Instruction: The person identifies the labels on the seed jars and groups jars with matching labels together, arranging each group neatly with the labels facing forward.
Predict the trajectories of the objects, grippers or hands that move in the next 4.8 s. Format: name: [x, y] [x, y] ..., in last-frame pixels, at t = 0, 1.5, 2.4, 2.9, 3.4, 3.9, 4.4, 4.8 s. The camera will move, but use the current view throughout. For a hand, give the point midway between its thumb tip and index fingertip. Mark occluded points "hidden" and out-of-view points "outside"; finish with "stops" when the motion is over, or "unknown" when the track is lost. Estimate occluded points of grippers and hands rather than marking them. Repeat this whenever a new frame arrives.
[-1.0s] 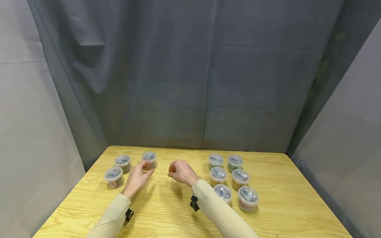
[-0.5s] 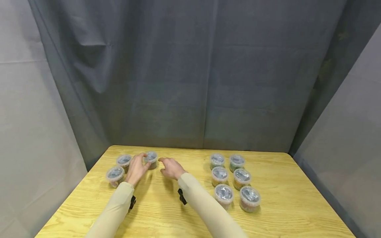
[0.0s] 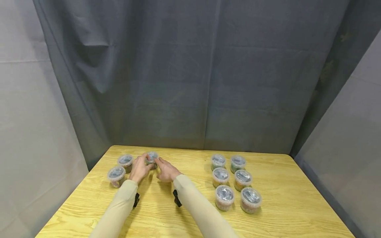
clear seed jar with teal label: [152, 160] [172, 162] [186, 158] [188, 159] [191, 162] stops
left hand: [158, 161] [176, 163] [187, 157] [192, 160] [196, 164] stops
right hand: [162, 165] [180, 161] [196, 156] [199, 157] [200, 159] stops

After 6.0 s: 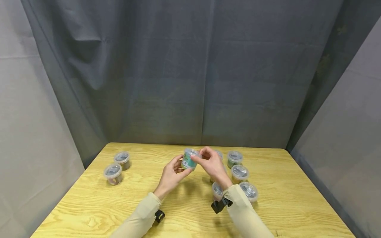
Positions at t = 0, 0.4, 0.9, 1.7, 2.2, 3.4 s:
clear seed jar with teal label: [190, 159] [191, 158] [191, 157] [194, 161] [194, 159] [198, 158]
left hand: [194, 161] [196, 160] [196, 160] [198, 156] [198, 158] [202, 158]

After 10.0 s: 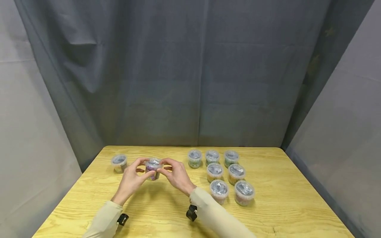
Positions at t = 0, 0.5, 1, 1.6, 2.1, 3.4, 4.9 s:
clear seed jar with purple label: [153, 169] [160, 164] [166, 161] [171, 161] [174, 161] [182, 164] [187, 162]
left hand: [159, 164] [164, 164] [170, 163] [176, 163] [180, 163] [187, 166] [188, 165]
right hand: [164, 165] [172, 160] [178, 156] [181, 156] [185, 155] [193, 161] [198, 159]

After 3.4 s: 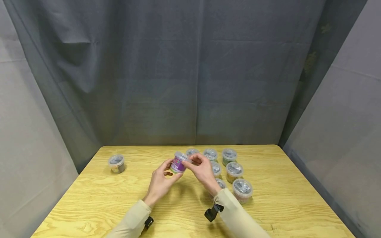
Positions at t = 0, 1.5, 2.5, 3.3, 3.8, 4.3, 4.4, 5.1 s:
clear seed jar with purple label: [180, 163] [185, 162] [185, 162] [188, 168] [190, 175] [191, 186] stops
left hand: [184, 165] [186, 164] [187, 165] [189, 162] [193, 173] [193, 184] [193, 185] [193, 189]
right hand: [191, 160] [196, 158] [196, 159] [197, 165] [200, 175] [202, 186] [202, 188] [203, 191]

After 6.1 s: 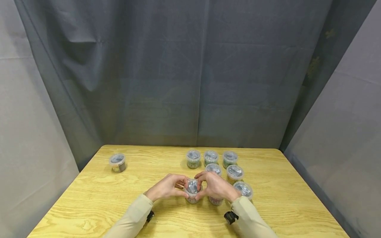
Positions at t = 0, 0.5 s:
left hand: [193, 190] [184, 180]
right hand: [202, 192] [191, 178]

